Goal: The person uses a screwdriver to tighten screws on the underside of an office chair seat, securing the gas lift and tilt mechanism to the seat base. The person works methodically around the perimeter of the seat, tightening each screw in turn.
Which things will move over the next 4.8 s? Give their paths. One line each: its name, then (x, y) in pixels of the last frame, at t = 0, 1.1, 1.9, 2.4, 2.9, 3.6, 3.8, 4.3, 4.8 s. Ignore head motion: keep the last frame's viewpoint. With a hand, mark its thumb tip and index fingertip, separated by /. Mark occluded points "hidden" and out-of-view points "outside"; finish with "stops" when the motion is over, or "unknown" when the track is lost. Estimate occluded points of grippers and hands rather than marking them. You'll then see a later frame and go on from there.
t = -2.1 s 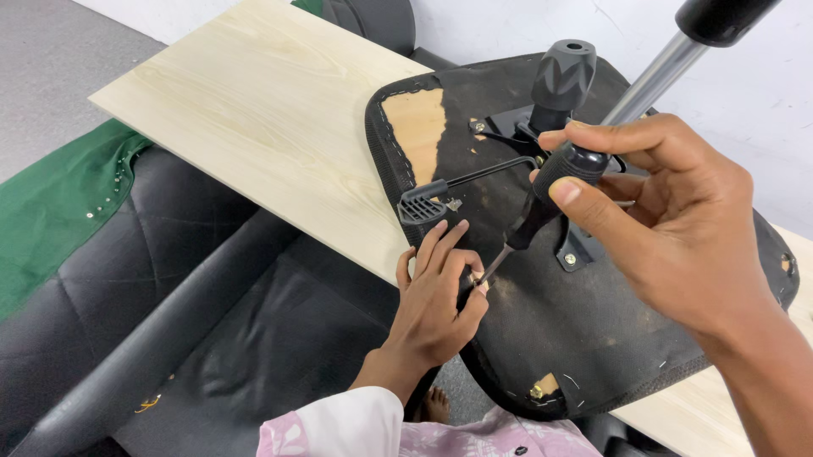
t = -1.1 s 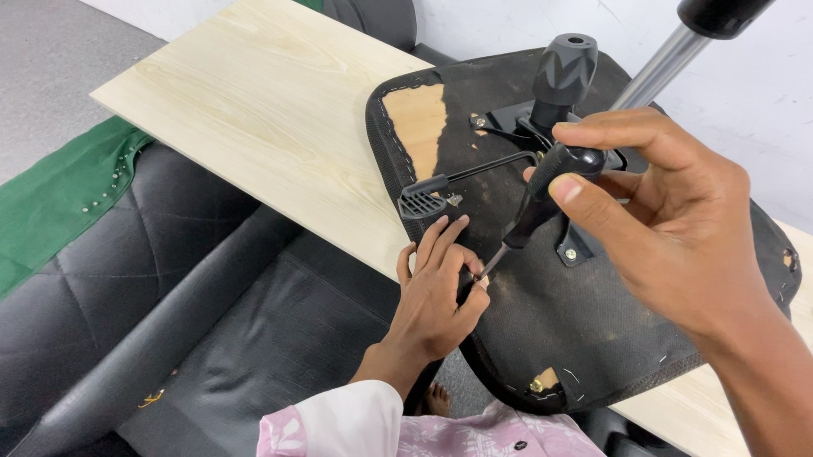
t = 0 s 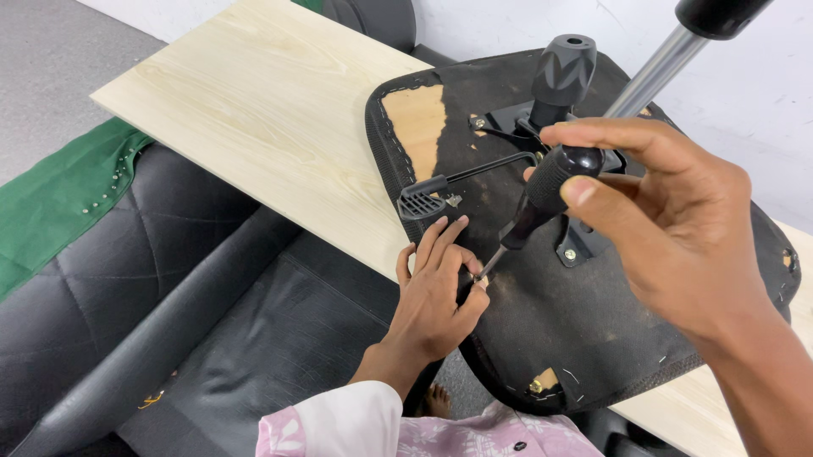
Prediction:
left hand: (479, 289)/(474, 271) (493, 295)/(484, 247) (464, 289)/(484, 249) (466, 289)/(486, 251) (467, 289)/(488, 258) stops
right hand: (576, 185)/(566, 140) (574, 183)/(568, 141) (569, 185)/(559, 146) (566, 185)/(557, 148) (573, 184)/(558, 150) (578, 179)/(562, 145) (598, 178)/(563, 144) (563, 189)/(556, 141) (595, 175)/(541, 139)

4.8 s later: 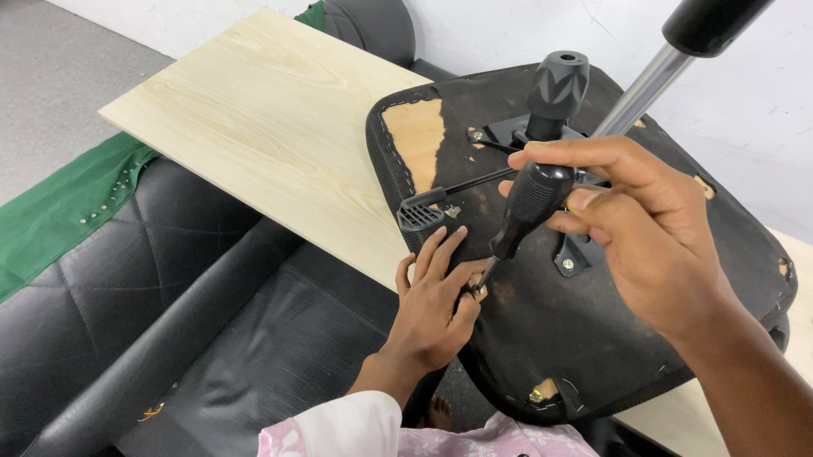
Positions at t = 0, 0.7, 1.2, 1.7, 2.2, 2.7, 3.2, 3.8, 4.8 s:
black-handled screwdriver: (522, 217) (518, 218) (527, 217) (542, 219) (542, 222) (540, 222) (540, 216) (540, 211) (530, 214)
left hand: (469, 297)/(487, 266) (468, 298)/(487, 266) (491, 310)/(489, 267) (493, 309)/(489, 270) (466, 296)/(486, 264) stops
right hand: (589, 187)/(536, 152) (551, 205)/(534, 158) (561, 203)/(543, 154) (587, 203)/(570, 163) (584, 211)/(562, 170) (560, 206)/(557, 166) (575, 196)/(563, 156) (585, 203)/(575, 160) (570, 203)/(557, 157)

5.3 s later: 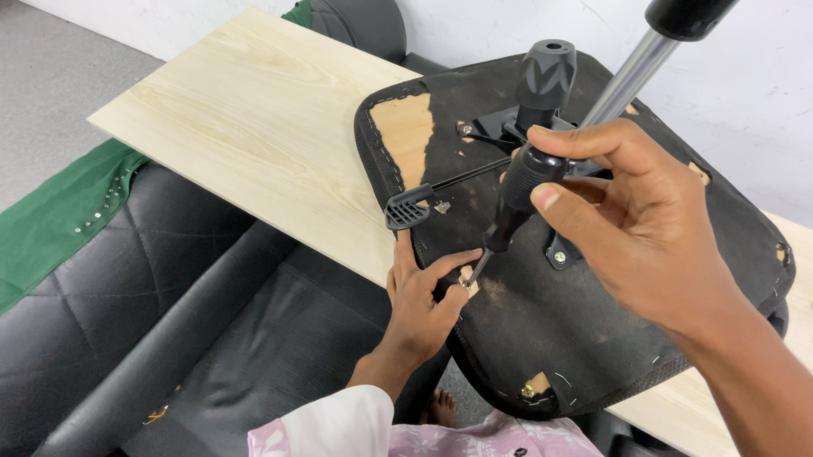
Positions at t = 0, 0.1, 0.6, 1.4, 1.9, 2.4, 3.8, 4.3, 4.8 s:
right hand: (546, 191)/(536, 150) (540, 190)/(537, 150) (548, 191)/(544, 147) (573, 191)/(550, 153) (568, 196)/(547, 158) (553, 193)/(543, 152) (572, 188)/(556, 145) (562, 188)/(566, 146) (558, 185)/(550, 136)

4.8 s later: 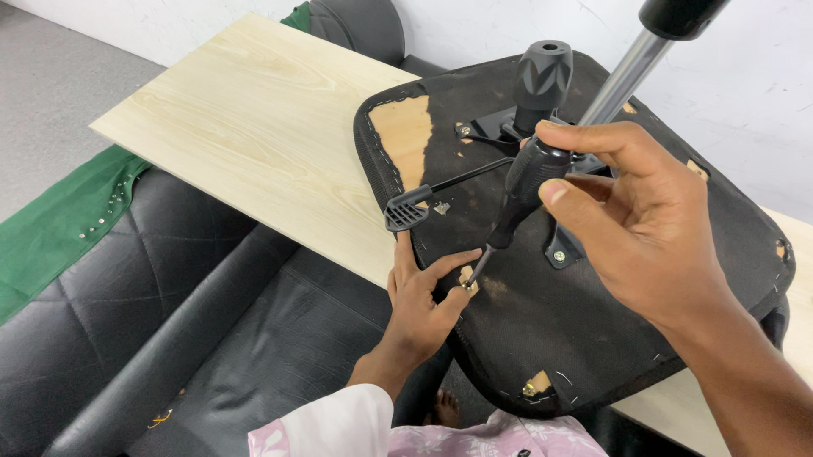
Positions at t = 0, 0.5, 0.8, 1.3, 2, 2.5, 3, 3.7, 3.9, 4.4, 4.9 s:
black-handled screwdriver: (518, 202) (516, 204) (514, 205) (514, 206) (508, 205) (505, 206) (509, 208) (525, 207) (559, 203) (673, 229) (726, 258)
left hand: (467, 292)/(478, 262) (469, 291)/(479, 260) (468, 293)/(478, 262) (463, 295)/(478, 263) (470, 296)/(479, 262) (471, 295)/(481, 262) (473, 297)/(481, 264) (471, 295)/(477, 259) (469, 295)/(474, 256) (467, 288)/(458, 240) (544, 281)/(551, 247)
right hand: (552, 186)/(544, 137) (536, 187)/(539, 141) (546, 190)/(538, 142) (555, 194)/(538, 145) (542, 190)/(526, 139) (527, 200)/(515, 135) (524, 197)/(519, 142) (520, 214)/(544, 123) (564, 201)/(614, 113) (724, 206)/(722, 195) (800, 231)/(784, 240)

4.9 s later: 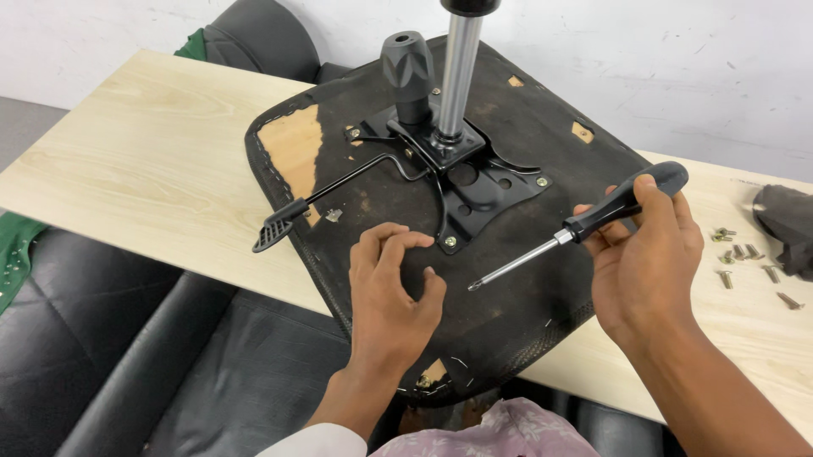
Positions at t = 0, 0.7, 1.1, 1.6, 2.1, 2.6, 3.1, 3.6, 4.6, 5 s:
black-handled screwdriver: (593, 218) (682, 258) (647, 202) (599, 193) (519, 184) (451, 187) (414, 194) (402, 191) (432, 182) (418, 165)
small brass screw: hidden hidden hidden hidden (546, 185) (498, 199) (453, 212) (409, 225) (373, 235) (348, 233)
left hand: (430, 274)/(426, 241) (670, 249)/(648, 258) (629, 214)/(640, 245) (596, 201)/(593, 234) (524, 212)/(523, 210) (444, 219)/(428, 193) (421, 231)/(421, 222) (405, 232)/(405, 227) (367, 243)/(372, 233) (350, 241)/(344, 228)
right hand: (647, 181)/(637, 191) (725, 214)/(698, 209) (718, 254)/(737, 254) (712, 274)/(718, 272) (558, 197)/(550, 187) (443, 205)/(450, 177) (424, 216)/(424, 217) (415, 214)/(413, 224) (427, 162)/(433, 148) (412, 147)/(422, 125)

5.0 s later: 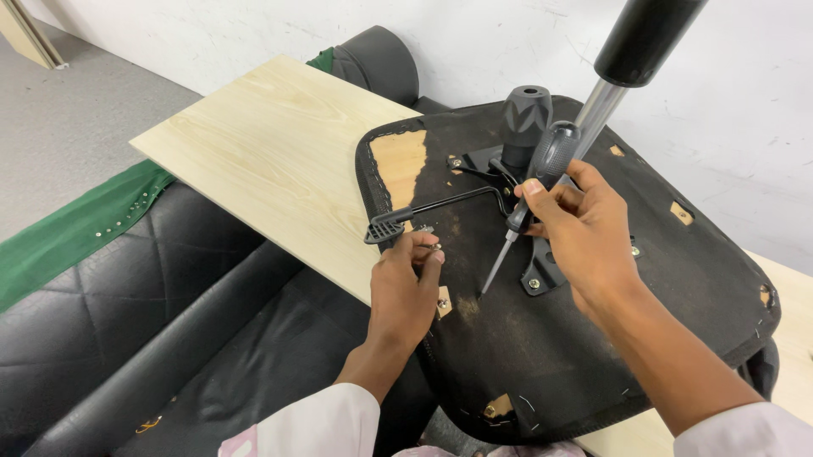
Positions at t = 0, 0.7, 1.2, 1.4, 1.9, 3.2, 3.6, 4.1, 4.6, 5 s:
black-handled screwdriver: (527, 201) (496, 160) (492, 140) (490, 137) (477, 124) (422, 129) (411, 128) (415, 128) (411, 131) (404, 128)
small brass screw: (437, 246) (418, 231) (405, 222) (406, 227) hidden hidden hidden hidden hidden hidden
left hand: (439, 254)/(434, 241) (412, 235)/(402, 232) (409, 226)/(405, 233) (417, 233)/(409, 225) (405, 224)/(381, 229) (405, 228)/(398, 227) (403, 225)/(396, 229) (405, 225)/(401, 226) (404, 224)/(395, 216) (404, 226)/(399, 218)
right hand: (530, 183)/(538, 166) (494, 158)/(512, 125) (490, 135)/(507, 106) (488, 129)/(507, 93) (474, 114)/(492, 83) (421, 128)/(435, 75) (415, 132)/(421, 47) (415, 132)/(425, 40) (412, 135)/(421, 42) (396, 127)/(405, 41)

